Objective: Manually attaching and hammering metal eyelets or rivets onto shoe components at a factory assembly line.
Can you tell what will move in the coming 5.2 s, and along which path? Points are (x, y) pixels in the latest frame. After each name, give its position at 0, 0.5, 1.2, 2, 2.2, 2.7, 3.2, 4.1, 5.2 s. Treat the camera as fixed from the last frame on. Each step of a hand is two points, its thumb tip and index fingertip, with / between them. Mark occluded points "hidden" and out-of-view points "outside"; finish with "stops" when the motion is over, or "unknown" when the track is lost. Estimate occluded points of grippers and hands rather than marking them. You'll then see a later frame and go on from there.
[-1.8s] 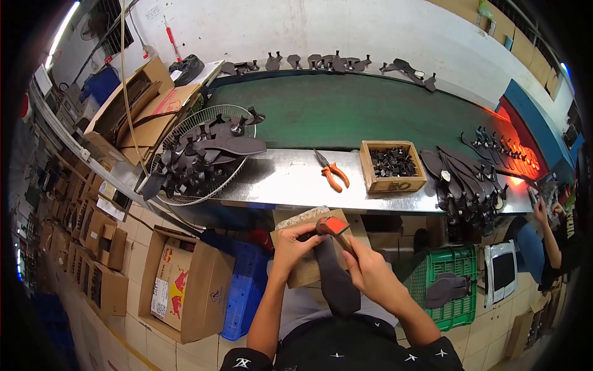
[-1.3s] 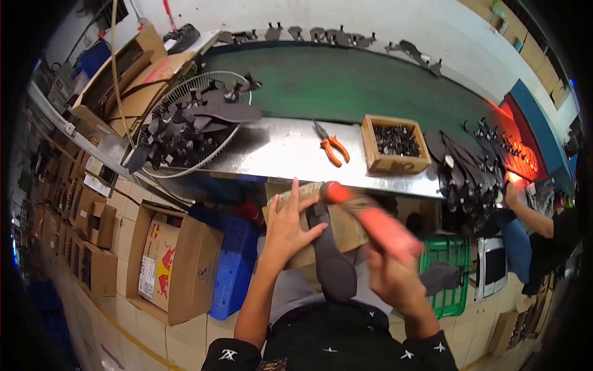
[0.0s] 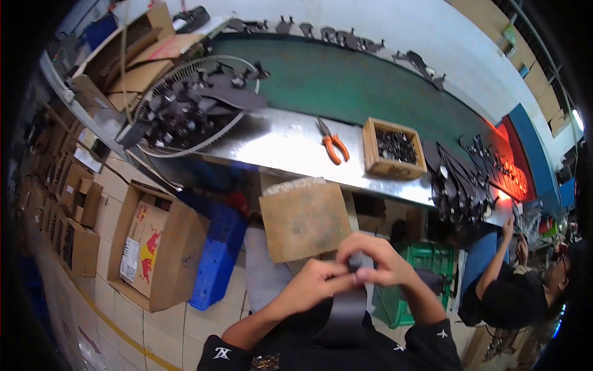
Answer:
red-headed hammer with wooden handle: hidden hidden hidden (273, 271) (271, 272) (266, 273) (259, 276) (411, 295) (380, 271)
black heeled shoe sole: (347, 308) (179, 288) (230, 81) hidden hidden hidden hidden hidden (241, 98)
square tan work pad: (306, 221) (306, 221) (306, 221) (309, 217) (311, 220) (317, 227) (322, 233) (297, 213) (297, 213)
left hand: (353, 286)/(351, 288) (172, 220)/(192, 221) (186, 92)/(167, 88) (284, 284)/(282, 285) (281, 272)/(281, 273) (283, 269)/(285, 269) (266, 284)/(265, 281) (438, 270)/(447, 260) (319, 207)/(321, 206)
right hand: (355, 274)/(347, 258) (318, 266)/(317, 259) (336, 269)/(333, 263) (316, 214)/(320, 190) (317, 198)/(317, 177) (326, 186)/(316, 172) (326, 231)/(325, 206) (406, 291)/(402, 293) (370, 273)/(365, 279)

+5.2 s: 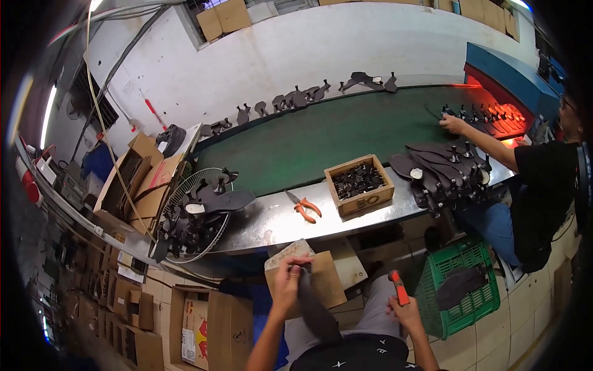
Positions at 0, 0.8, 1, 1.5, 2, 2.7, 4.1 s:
red-headed hammer with wooden handle: (400, 292) (422, 295) (421, 304) (439, 267) (400, 261) (361, 261) (315, 243)
black heeled shoe sole: (313, 306) (319, 292) (319, 292) (319, 292) (319, 292) (319, 292) (323, 289)
small black heel tip: hidden hidden hidden (340, 192) (353, 276) (319, 268) (302, 252)
left hand: (299, 264)/(304, 262) (351, 195)/(347, 184) (345, 181)/(341, 181) (356, 183)/(334, 166) (346, 281)/(318, 271) (314, 278)/(300, 269) (303, 259)/(301, 251)
right hand: (389, 298)/(389, 304) (411, 300)/(416, 286) (411, 309)/(417, 298) (419, 266)/(418, 260) (357, 283)/(358, 267) (326, 276)/(326, 268) (315, 260)/(313, 245)

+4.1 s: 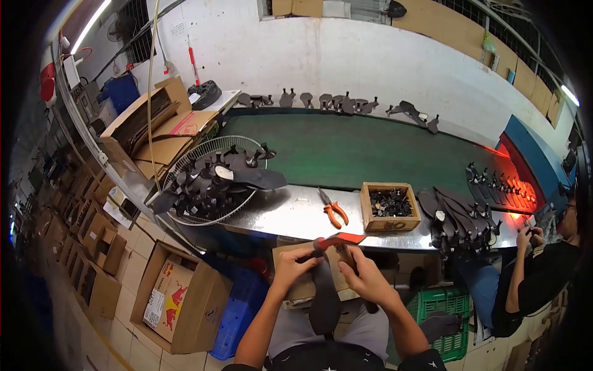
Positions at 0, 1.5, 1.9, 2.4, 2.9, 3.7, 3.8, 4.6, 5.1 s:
red-headed hammer with wooden handle: (344, 249) (351, 260) (334, 276) stops
black heeled shoe sole: (324, 295) (327, 325) (335, 363) outside outside (274, 243) (219, 163) hidden hidden
black heeled shoe sole: hidden hidden hidden hidden hidden hidden hidden (479, 206) (290, 265)
small black heel tip: (318, 253) (327, 298) (339, 327) hidden hidden hidden hidden hidden hidden
left hand: (317, 260)/(317, 252) (328, 304)/(324, 302) (339, 340)/(343, 341) (357, 346)/(363, 357) (361, 346)/(365, 358) (211, 224)/(223, 226) (167, 179)/(171, 176) (296, 227)/(293, 206) (304, 259)/(277, 242)
right hand: (339, 265)/(339, 251) (354, 262)/(353, 243) (334, 309)/(323, 294) (376, 326)/(346, 341) (377, 326)/(349, 341) (394, 298)/(375, 298) (402, 296)/(387, 296) (475, 205)/(477, 211) (342, 273)/(367, 232)

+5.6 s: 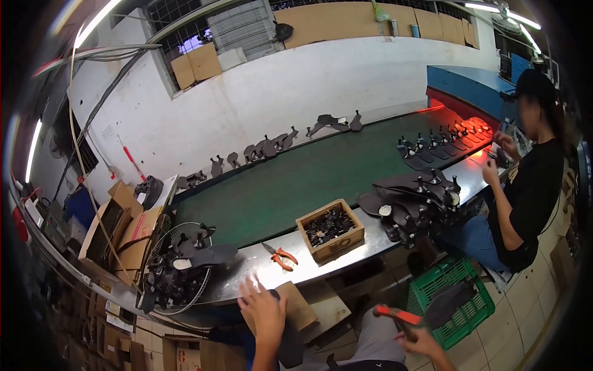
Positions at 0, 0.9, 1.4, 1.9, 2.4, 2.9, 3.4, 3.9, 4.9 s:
red-headed hammer with wooden handle: (402, 322) (420, 287) (343, 309) (305, 275) (272, 290) (265, 304) (283, 300) (283, 304) (288, 297)
black heeled shoe sole: (288, 336) (297, 348) (297, 348) (283, 333) (302, 337) (303, 339) (301, 338) (304, 339) (304, 357)
small black heel tip: hidden hidden (303, 340) (291, 299) (276, 301) (277, 301) (279, 301) (282, 309) (292, 328)
left hand: (285, 297)/(257, 276) (329, 282)/(326, 280) (303, 344)/(294, 347) (273, 294)/(261, 287) (281, 304)/(266, 289) (280, 305)/(273, 292) (281, 305)/(281, 298) (283, 306)/(278, 295) (298, 336)/(297, 331)
right hand: (400, 340)/(398, 337) (393, 311)/(383, 296) (308, 349)/(305, 333) (298, 305)/(295, 298) (279, 301)/(274, 295) (285, 304)/(276, 300) (297, 322)/(292, 307) (298, 321)/(293, 306) (306, 308)/(295, 289)

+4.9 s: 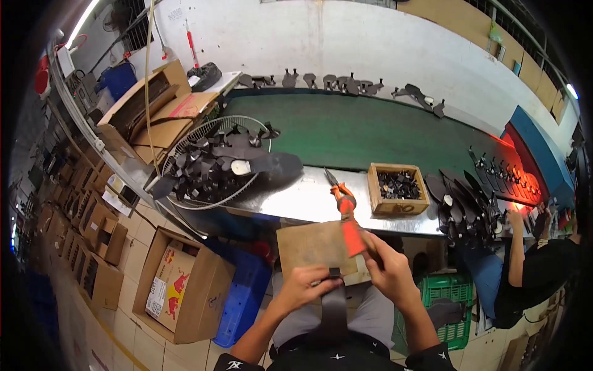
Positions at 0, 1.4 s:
red-headed hammer with wooden handle: (354, 237) (340, 267)
black heeled shoe sole: (334, 308) (302, 277)
small black heel tip: (335, 272) (286, 217)
left hand: (338, 283)/(337, 276) (291, 223)/(289, 218)
right hand: (367, 256)/(369, 231) (377, 281)/(376, 261)

